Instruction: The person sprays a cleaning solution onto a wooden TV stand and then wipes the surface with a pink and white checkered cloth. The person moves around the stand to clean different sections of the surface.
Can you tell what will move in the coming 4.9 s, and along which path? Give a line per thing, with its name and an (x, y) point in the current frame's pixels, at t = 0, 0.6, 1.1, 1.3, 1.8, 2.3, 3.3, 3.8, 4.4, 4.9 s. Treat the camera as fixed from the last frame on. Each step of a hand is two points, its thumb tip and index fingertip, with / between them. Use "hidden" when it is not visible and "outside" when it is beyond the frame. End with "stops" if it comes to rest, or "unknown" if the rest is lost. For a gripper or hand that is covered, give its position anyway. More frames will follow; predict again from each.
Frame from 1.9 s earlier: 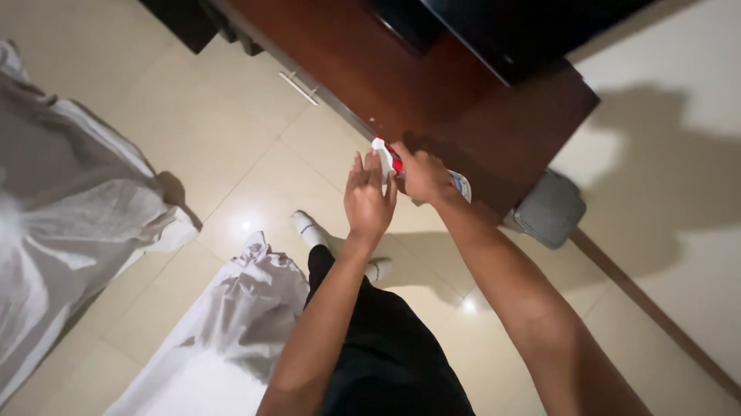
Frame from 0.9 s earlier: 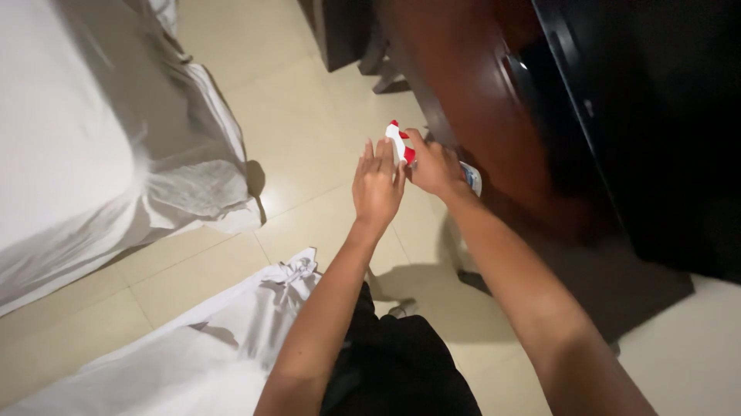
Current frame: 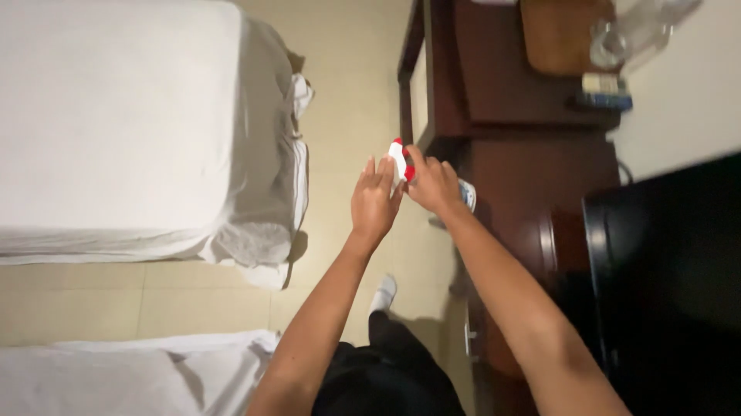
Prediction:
spray bottle with white and red trigger head: (427, 179) (421, 50) outside outside outside outside outside outside stops
left hand: (399, 184)/(388, 158) (398, 39)/(388, 9) outside outside outside outside outside outside outside outside
right hand: (408, 185)/(410, 147) (408, 54)/(407, 11) outside outside outside outside outside outside outside outside

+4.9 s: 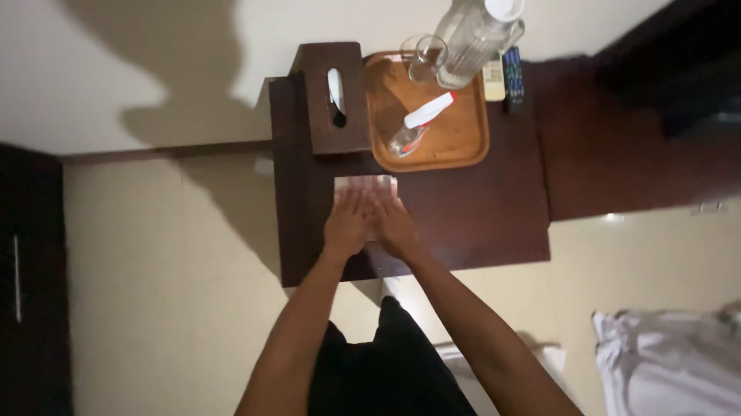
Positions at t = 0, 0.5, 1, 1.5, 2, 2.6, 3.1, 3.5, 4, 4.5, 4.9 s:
pink and white checkered cloth: (366, 208) (356, 210) (330, 229) (317, 247) (303, 262) (297, 262) (295, 255) (295, 222) (291, 129) (290, 120) (279, 140)
left hand: (369, 218)/(364, 192) (351, 223)/(356, 197) (319, 238)/(332, 214) (300, 253)/(318, 238) (282, 263)/(304, 250) (282, 261)/(303, 244) (284, 248)/(301, 230) (285, 214)/(302, 198) (284, 120)/(298, 106) (280, 120)/(296, 102) (268, 136)/(284, 119)
right hand: (377, 219)/(373, 195) (354, 223)/(365, 201) (325, 238)/(342, 221) (301, 256)/(322, 247) (283, 264)/(307, 265) (282, 273)/(307, 261) (279, 258)/(299, 243) (279, 220)/(300, 211) (277, 132)/(296, 118) (272, 124)/(293, 110) (265, 142)/(282, 128)

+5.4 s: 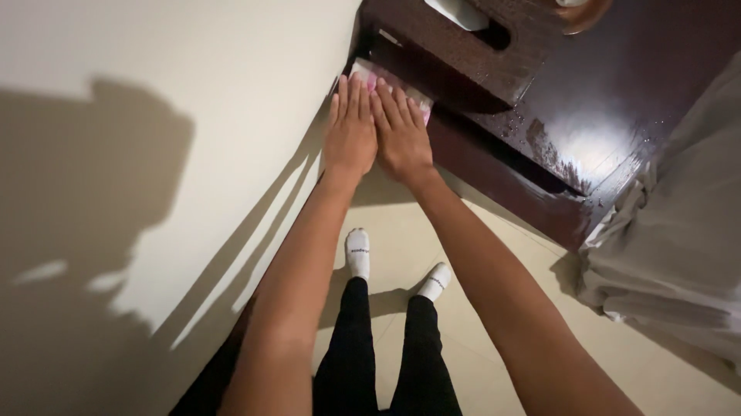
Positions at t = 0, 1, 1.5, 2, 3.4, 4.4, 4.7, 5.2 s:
pink and white checkered cloth: (384, 110) (518, 207) (559, 238) (573, 237) (619, 189) (674, 129) (697, 105) (734, 48)
left hand: (372, 118)/(365, 85) (497, 208)/(502, 180) (534, 238)/(544, 210) (558, 245)/(567, 218) (615, 213)/(596, 192) (666, 154)/(651, 129) (694, 133)/(677, 108) (719, 81)/(704, 52)
right hand: (375, 130)/(376, 90) (505, 226)/(518, 194) (554, 242)/(576, 225) (571, 243)/(592, 216) (618, 197)/(613, 162) (674, 139)/(658, 109) (695, 117)/(684, 88) outside/(739, 24)

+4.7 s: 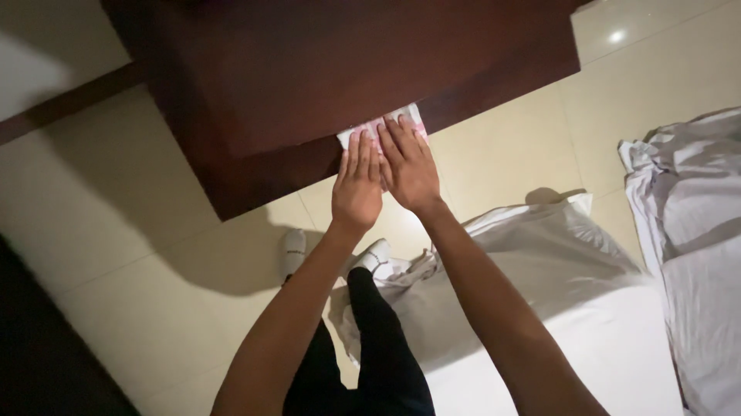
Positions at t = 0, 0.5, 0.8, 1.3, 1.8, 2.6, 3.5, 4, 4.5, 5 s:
pink and white checkered cloth: (388, 149) (444, 124) (493, 101) (546, 66) (520, 85) (393, 154) (494, 100) (500, 99) (545, 70) (548, 67)
left hand: (379, 174)/(372, 140) (430, 150)/(428, 116) (477, 129)/(477, 94) (526, 98)/(534, 63) (497, 112)/(503, 75) (379, 180)/(377, 145) (485, 124)/(480, 90) (485, 131)/(487, 98) (530, 98)/(533, 62) (530, 99)/(533, 63)
right hand: (382, 158)/(383, 125) (441, 131)/(449, 103) (488, 106)/(500, 77) (541, 74)/(555, 41) (509, 96)/(523, 63) (383, 163)/(393, 131) (490, 92)/(508, 61) (499, 103)/(517, 74) (540, 72)/(563, 39) (542, 67)/(563, 37)

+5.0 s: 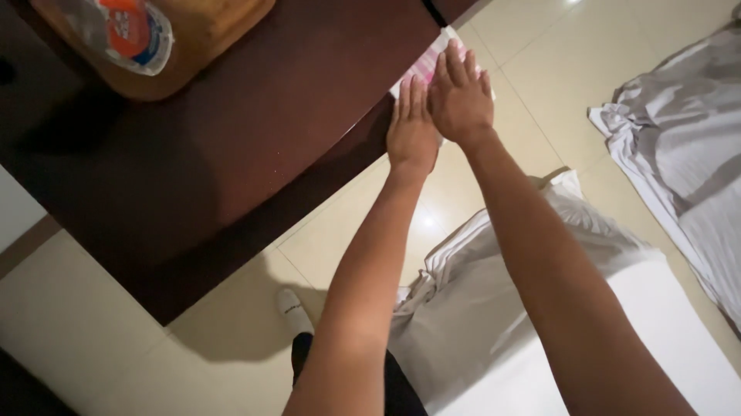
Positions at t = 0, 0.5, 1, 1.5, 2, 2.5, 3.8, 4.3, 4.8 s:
pink and white checkered cloth: (441, 86) (385, 161) (321, 212) (282, 242) (276, 246) (175, 280) (127, 189) (113, 176) (128, 204)
left hand: (436, 119)/(427, 85) (383, 198)/(372, 163) (320, 248)/(309, 216) (287, 276)/(273, 246) (288, 284)/(269, 255) (186, 304)/(137, 283) (122, 207)/(87, 182) (119, 228)/(41, 183) (155, 265)/(64, 194)
right hand: (432, 88)/(445, 53) (379, 171)/(389, 134) (338, 216)/(316, 186) (300, 226)/(283, 207) (289, 235)/(289, 230) (188, 250)/(187, 244) (127, 194)/(112, 155) (89, 200)/(85, 144) (105, 238)/(100, 181)

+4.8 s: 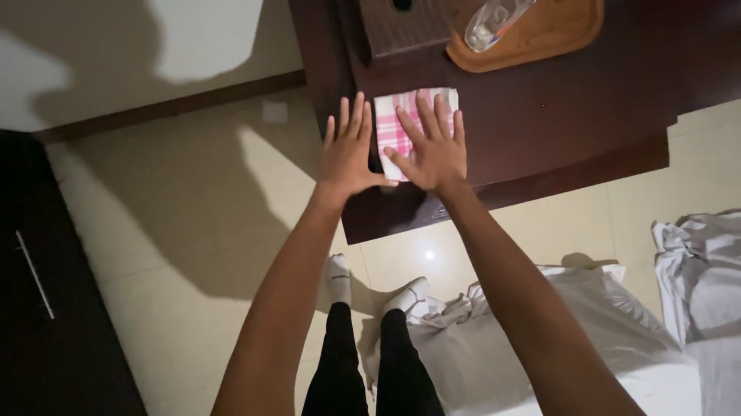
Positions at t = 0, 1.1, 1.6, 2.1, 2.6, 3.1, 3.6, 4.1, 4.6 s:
pink and white checkered cloth: (418, 134) (404, 117) (442, 159) (421, 113) (439, 164) (407, 139) (422, 173) (430, 128) (424, 133)
left hand: (393, 189)/(364, 102) (389, 182)/(337, 113) (390, 183)/(345, 114) (392, 183)/(355, 113) (386, 184)/(374, 121) (377, 198)/(361, 106) (380, 201)/(362, 109) (376, 197)/(367, 114) (374, 199)/(366, 116)
right hand: (388, 151)/(401, 107) (370, 134)/(384, 87) (412, 176)/(425, 133) (385, 127)/(400, 82) (411, 182)/(421, 138) (375, 154)/(390, 109) (402, 198)/(403, 155) (404, 144)/(411, 102) (398, 150)/(408, 108)

